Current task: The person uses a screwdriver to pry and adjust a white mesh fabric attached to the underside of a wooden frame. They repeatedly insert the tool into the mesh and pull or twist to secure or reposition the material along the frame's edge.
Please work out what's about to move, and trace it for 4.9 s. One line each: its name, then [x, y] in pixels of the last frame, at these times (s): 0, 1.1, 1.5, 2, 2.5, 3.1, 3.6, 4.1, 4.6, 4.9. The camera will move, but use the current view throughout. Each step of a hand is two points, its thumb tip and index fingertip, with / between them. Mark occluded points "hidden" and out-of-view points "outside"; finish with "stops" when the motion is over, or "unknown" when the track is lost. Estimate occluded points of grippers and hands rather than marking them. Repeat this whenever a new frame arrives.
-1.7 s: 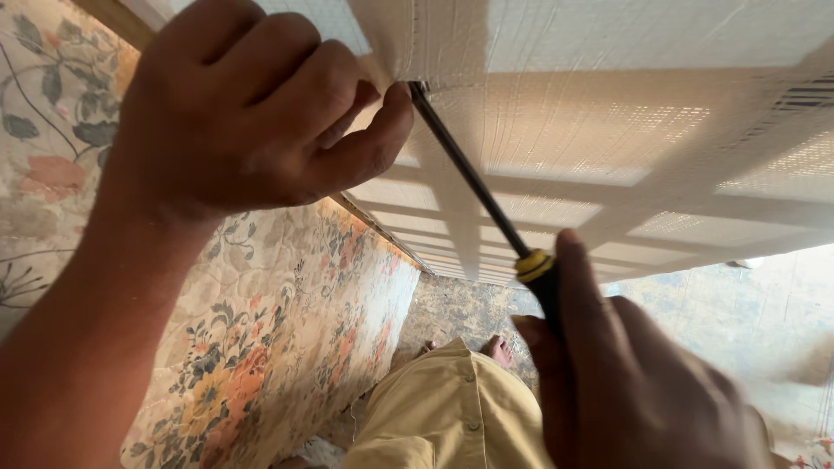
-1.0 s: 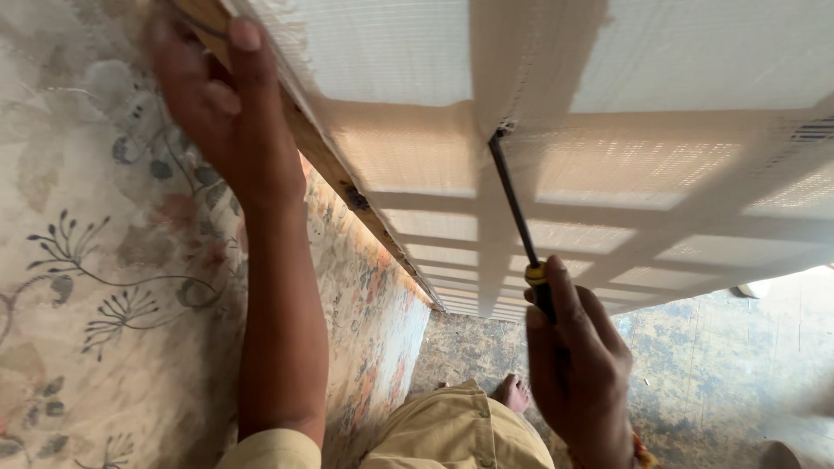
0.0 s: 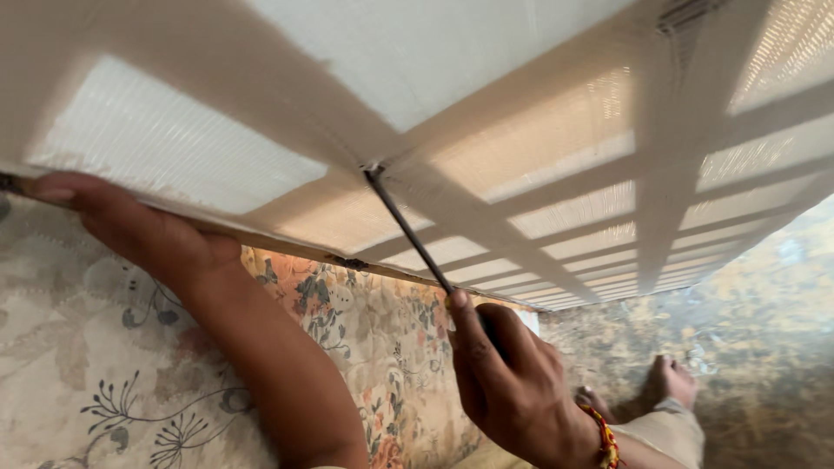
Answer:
black and yellow fork-tipped screwdriver: [440, 280] [391, 250] [382, 245] [383, 235] [394, 241] [411, 247] [397, 228] [413, 237] [423, 240] [426, 243]
left hand: [57, 200]/[57, 174] [17, 185]/[67, 142] [36, 169]/[107, 151] [75, 152]/[125, 183] [52, 150]/[124, 189] [50, 155]/[113, 186] [30, 152]/[100, 180] [26, 158]/[101, 172] [27, 167]/[104, 177] [32, 169]/[105, 173]
right hand: [459, 335]/[459, 288] [389, 286]/[403, 255] [374, 281]/[388, 254] [372, 275]/[385, 243] [391, 274]/[400, 242] [416, 281]/[421, 249] [403, 261]/[408, 222] [417, 264]/[423, 228] [427, 265]/[432, 229] [426, 264]/[431, 226]

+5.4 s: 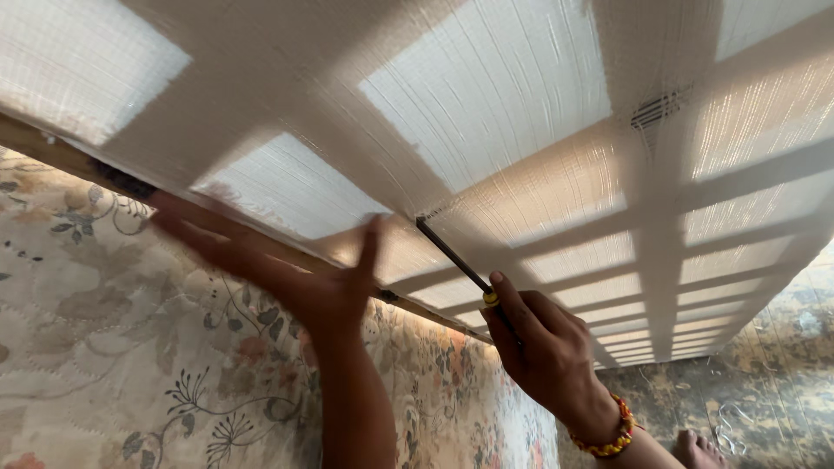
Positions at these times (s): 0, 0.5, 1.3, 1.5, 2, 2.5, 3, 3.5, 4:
black and yellow fork-tipped screwdriver: [482, 287] [505, 285] [481, 266] [477, 262] [461, 259] [453, 259] [470, 272] [479, 285] [582, 327]
left hand: [328, 188]/[204, 182] [417, 192]/[329, 140] [399, 206]/[313, 166] [248, 206]/[133, 206] [204, 191]/[231, 207] [219, 191]/[216, 182] [222, 187]/[213, 177] [224, 195]/[207, 183] [427, 222]/[411, 214]
right hand: [487, 309]/[494, 274] [511, 310]/[517, 269] [486, 287]/[493, 259] [481, 285]/[487, 263] [457, 282]/[467, 274] [448, 285]/[448, 286] [488, 295]/[472, 313] [485, 309]/[489, 312] [582, 349]/[581, 354]

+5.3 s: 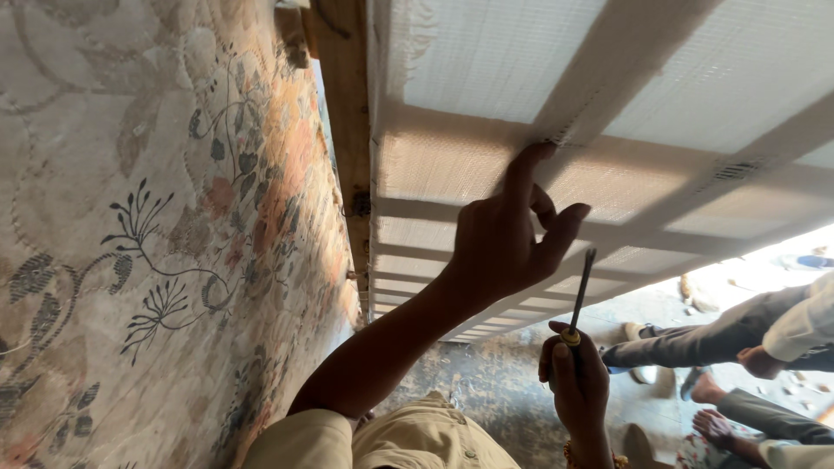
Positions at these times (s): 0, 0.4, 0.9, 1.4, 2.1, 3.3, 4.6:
black and yellow fork-tipped screwdriver: [573, 326] [592, 328] [600, 321] [578, 322] [585, 316] [548, 264] [545, 243]
left hand: [585, 212]/[552, 147] [573, 225]/[561, 173] [560, 229]/[552, 179] [545, 231]/[522, 176] [544, 228]/[539, 190] [539, 200]/[520, 152] [538, 164]/[532, 129]
right hand: [561, 346]/[552, 326] [576, 350]/[568, 327] [583, 339]/[575, 316] [559, 340]/[554, 325] [562, 339]/[563, 317] [546, 299]/[524, 279] [532, 272]/[544, 241]

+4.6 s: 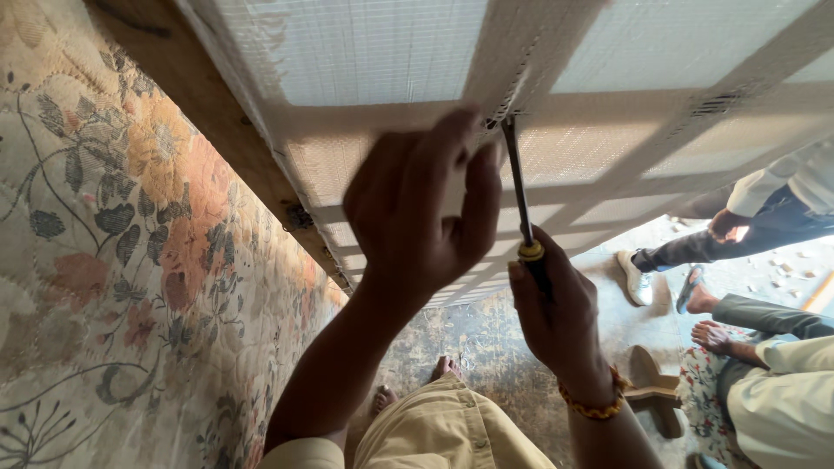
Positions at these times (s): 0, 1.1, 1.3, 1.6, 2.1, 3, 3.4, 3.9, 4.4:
black and yellow fork-tipped screwdriver: [526, 231] [526, 231] [528, 228] [523, 228] [517, 229] [529, 227] [509, 233] [502, 230] [515, 233]
left hand: [496, 149]/[475, 108] [485, 121]/[483, 44] [488, 120]/[486, 43] [500, 121]/[494, 26] [503, 130]/[496, 49] [522, 139]/[495, 36] [520, 130]/[491, 43] [518, 135]/[496, 47] [476, 135]/[438, 46]
right hand: [517, 268]/[524, 229] [520, 269]/[511, 232] [521, 265]/[510, 229] [516, 263]/[504, 230] [511, 267]/[498, 232] [504, 264]/[543, 233] [484, 274]/[520, 236] [468, 273]/[511, 232] [494, 276]/[527, 233]

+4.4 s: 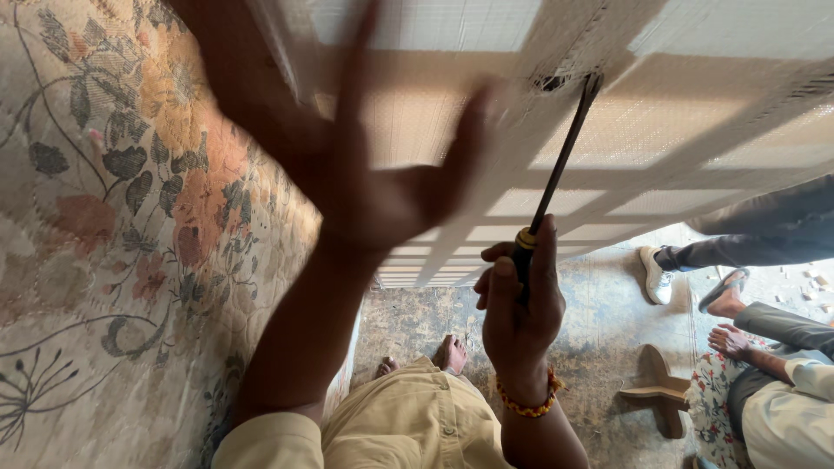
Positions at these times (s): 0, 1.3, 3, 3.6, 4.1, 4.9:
black and yellow fork-tipped screwdriver: [537, 219] [476, 195] [522, 188] [529, 190] [531, 188] [535, 176]
left hand: [508, 103]/outside outside [528, 77]/outside [559, 70]/outside [531, 72]/outside [524, 71]/outside
right hand: [508, 262]/[550, 220] [435, 215]/[487, 183] [494, 219]/[516, 186] [503, 220]/[524, 188] [507, 219]/[525, 187] [513, 208]/[519, 181]

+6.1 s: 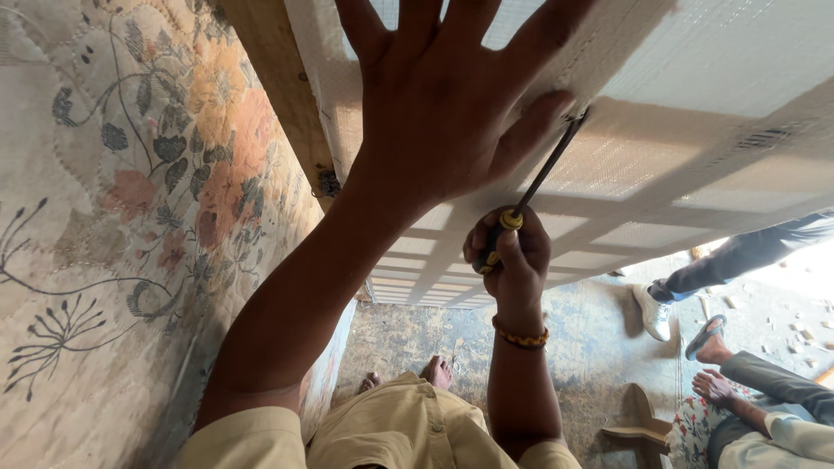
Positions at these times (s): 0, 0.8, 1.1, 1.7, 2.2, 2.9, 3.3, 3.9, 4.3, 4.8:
black and yellow fork-tipped screwdriver: [523, 203] [537, 206] [534, 203] [526, 208] [528, 206] [537, 203] [540, 201] [537, 212] [535, 208] [549, 217]
left hand: [539, 101]/outside [541, 112]/outside [531, 117]/outside [530, 108]/outside [527, 102]/outside [526, 100]/outside [528, 104]/outside [519, 103]/outside [538, 132]/outside [512, 92]/outside
right hand: [514, 232]/[491, 224] [519, 231]/[515, 220] [516, 227]/[512, 218] [511, 236]/[503, 221] [512, 232]/[507, 216] [516, 228]/[520, 216] [531, 228]/[519, 217] [552, 235]/[507, 237] [523, 232]/[518, 217] [537, 243]/[531, 224]

